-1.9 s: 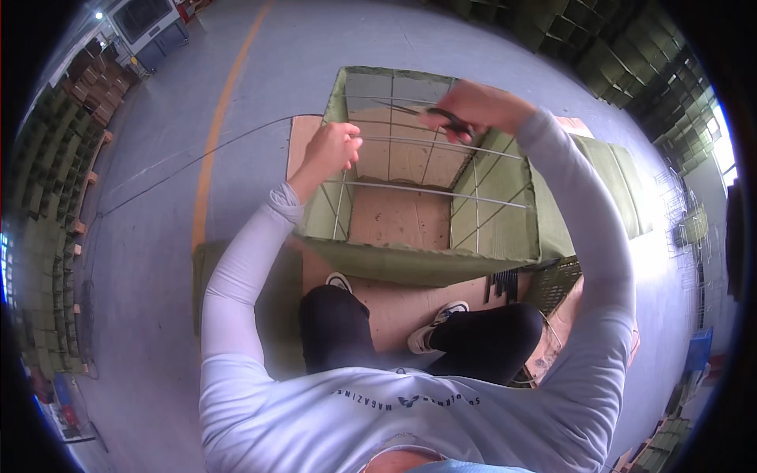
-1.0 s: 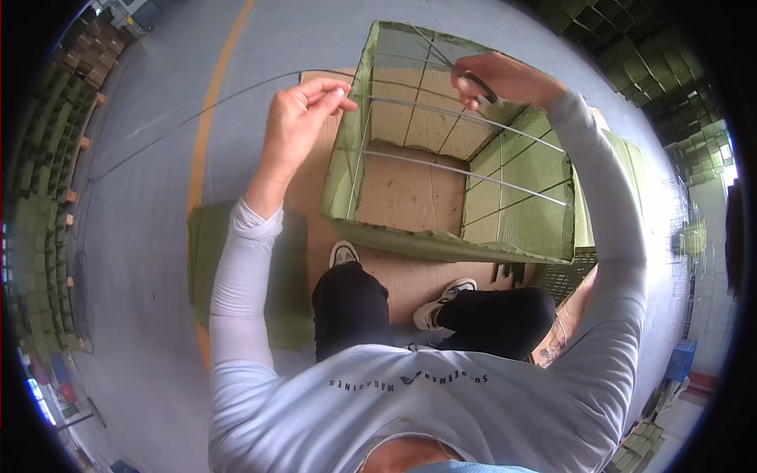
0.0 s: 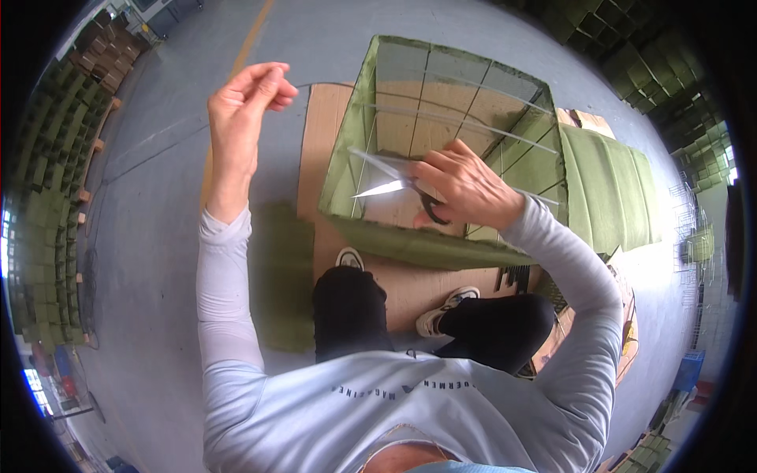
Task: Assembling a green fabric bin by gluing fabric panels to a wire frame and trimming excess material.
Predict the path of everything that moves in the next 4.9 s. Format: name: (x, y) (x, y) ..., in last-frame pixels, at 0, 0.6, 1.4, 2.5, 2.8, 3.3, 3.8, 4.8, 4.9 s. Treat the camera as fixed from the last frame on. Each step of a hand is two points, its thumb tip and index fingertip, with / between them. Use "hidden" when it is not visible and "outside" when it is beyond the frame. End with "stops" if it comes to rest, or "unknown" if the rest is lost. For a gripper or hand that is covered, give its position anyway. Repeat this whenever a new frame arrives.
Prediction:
green fabric bin with wire frame: (445, 156) (436, 159) (435, 165) stops
black-handled scissors: (408, 182) (526, 114) (450, 61) (408, 67) (406, 68) (406, 57) (387, 50) (596, 124) (598, 136)
left hand: (285, 72)/(295, 71) (366, 57)/(369, 57) (365, 59)/(370, 60) (370, 34)/(372, 33) (366, 36)/(370, 35) (373, 28)/(374, 26) (364, 28)/(366, 27) (508, 83)/(519, 78) (511, 89)/(523, 85)
right hand: (421, 209)/(419, 175) (519, 143)/(532, 121) (443, 78)/(461, 66) (404, 88)/(424, 74) (405, 90)/(423, 73) (401, 80)/(428, 70) (381, 72)/(409, 63) (591, 138)/(589, 140) (592, 149)/(591, 149)

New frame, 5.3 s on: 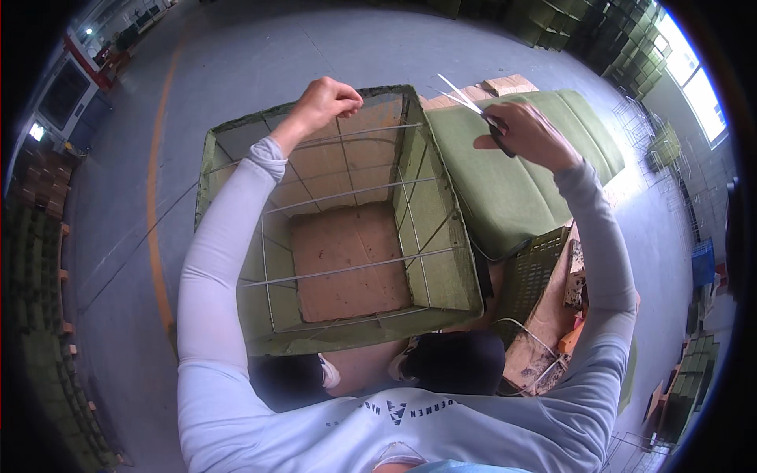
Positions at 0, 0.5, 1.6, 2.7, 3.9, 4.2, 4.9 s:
black-handled scissors: (483, 115) (472, 132) (443, 135) (628, 304) hidden hidden (590, 345)
left hand: (359, 107)/(361, 107) (379, 102)/(383, 96) (402, 116)/(401, 113) (187, 289)/(190, 284) (330, 453)/(330, 452) (306, 464)/(298, 458) (198, 339)/(197, 332)
right hand: (478, 142)/(491, 123) (476, 156)/(497, 137) (459, 136)/(466, 131) (615, 299)/(621, 294) (548, 333)/(550, 325) (517, 333)/(522, 325) (590, 350)/(596, 355)

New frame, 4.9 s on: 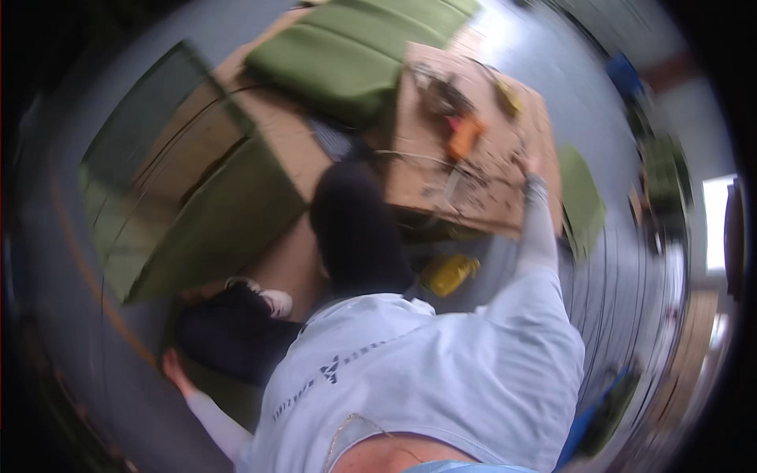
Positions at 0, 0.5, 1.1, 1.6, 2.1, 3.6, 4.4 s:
green fabric bin with wire frame: (189, 183) (189, 183) (189, 177) (172, 181) (167, 178) (166, 199) (164, 199)
left hand: (176, 335)/(174, 331) (123, 288)/(127, 281) (124, 269)/(121, 262) (135, 233)/(123, 221) (229, 207)/(224, 221) (148, 218)/(142, 214) (149, 211)/(140, 204)
right hand: (530, 163)/(541, 167) (527, 136)/(530, 136) (240, 85)/(250, 90) (220, 131)/(219, 114) (207, 47)/(206, 38) (167, 129)/(188, 116) (173, 189)/(168, 169)

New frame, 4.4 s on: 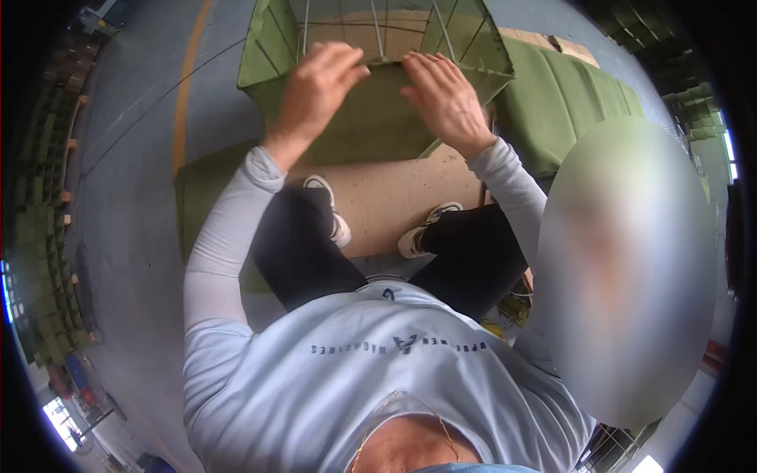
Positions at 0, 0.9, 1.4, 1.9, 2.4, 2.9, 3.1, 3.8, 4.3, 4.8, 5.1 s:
green fabric bin with wire frame: (373, 65) (382, 63) (390, 70) (394, 82) (397, 78) stops
orange hot glue gun: (605, 250) (605, 250) (605, 250) (591, 255) (605, 266) (632, 197) (610, 175) (628, 247) (623, 234) (615, 210) (613, 208)
left hand: (358, 60)/(358, 45) (367, 106)/(359, 107) (369, 96)/(374, 85) (375, 86)/(380, 76) (409, 95)/(411, 85) (328, 70)/(327, 59) (484, 111)/(498, 105) (508, 86)/(501, 79) (391, 56)/(384, 56) (296, 10)/(303, 12) (309, 50)/(313, 44)
right hand: (401, 71)/(416, 52) (369, 121)/(412, 118) (418, 98)/(437, 74) (581, 250)/(578, 263) (597, 258)/(598, 254) (610, 190)/(613, 177) (584, 168)/(590, 155) (600, 240)/(611, 226) (593, 228)/(603, 207) (579, 213)/(585, 191) (586, 208)/(594, 184)

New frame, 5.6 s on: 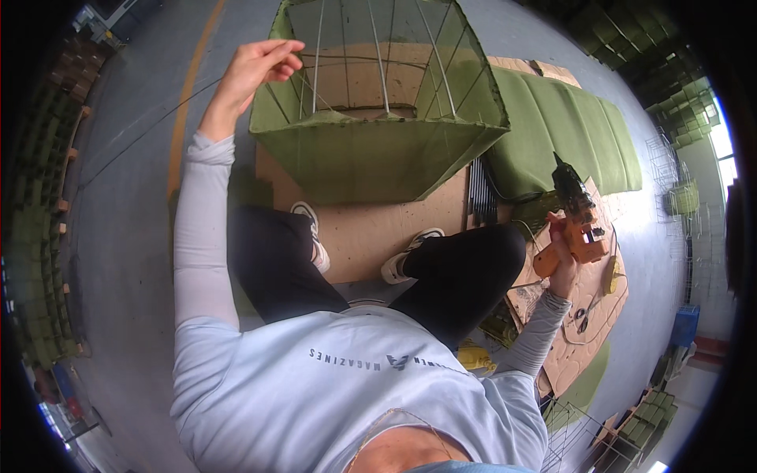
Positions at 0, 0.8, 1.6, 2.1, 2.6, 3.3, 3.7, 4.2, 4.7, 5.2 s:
green fabric bin with wire frame: (376, 104) (376, 104) (376, 104) (376, 104) (376, 104) (376, 104) (376, 104) (376, 104) (390, 110) (403, 111)
black-handled scissors: (584, 315) (584, 315) (598, 333) (454, 165) (376, 129) (597, 290) (583, 316) stops
orange hot glue gun: (576, 222) (578, 290) (565, 283) (565, 283) (565, 283) (565, 283) (565, 283) (566, 278) (596, 286) (571, 216)
left hand: (295, 47)/(306, 51) (308, 56)/(315, 54) (342, 37)/(350, 42) (357, 41)/(362, 45) (368, 44)/(371, 54) (149, 222)/(142, 208) (192, 159)/(188, 149) (306, 134)/(300, 116) (349, 133)/(343, 125) (312, 56)/(300, 41)
right hand: (556, 234)/(562, 213) (557, 289)/(567, 293) (602, 325)/(599, 320) (446, 178)/(453, 159) (367, 138)/(409, 149) (580, 285)/(584, 290) (590, 315)/(594, 311) (556, 289)/(568, 288) (587, 291)/(586, 287) (574, 243)/(578, 202)

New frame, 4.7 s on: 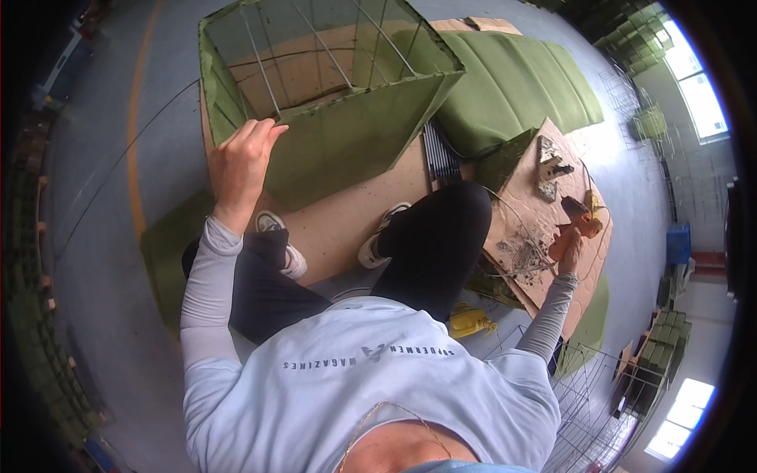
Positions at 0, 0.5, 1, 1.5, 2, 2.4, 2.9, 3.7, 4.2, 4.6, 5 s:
green fabric bin with wire frame: (322, 97) (338, 95) (331, 90) (342, 87) stops
orange hot glue gun: (578, 225) (527, 156) (327, 71) (210, 188) (212, 186) (225, 182) (237, 180) (245, 182) (266, 174) (282, 171) (297, 169)
left hand: (279, 132)/(271, 125) (229, 66)/(217, 54) (226, 75)/(211, 61) (228, 72)/(211, 67) unknown
right hand: (571, 231)/(569, 227) (542, 185)/(537, 142) (434, 97)/(391, 62) (322, 228)/(315, 207) (318, 219)/(317, 212) (331, 216)/(326, 202) (337, 215)/(334, 201) (330, 219)/(326, 206) (350, 210)/(346, 193) (363, 204)/(364, 191) (377, 201)/(376, 188)

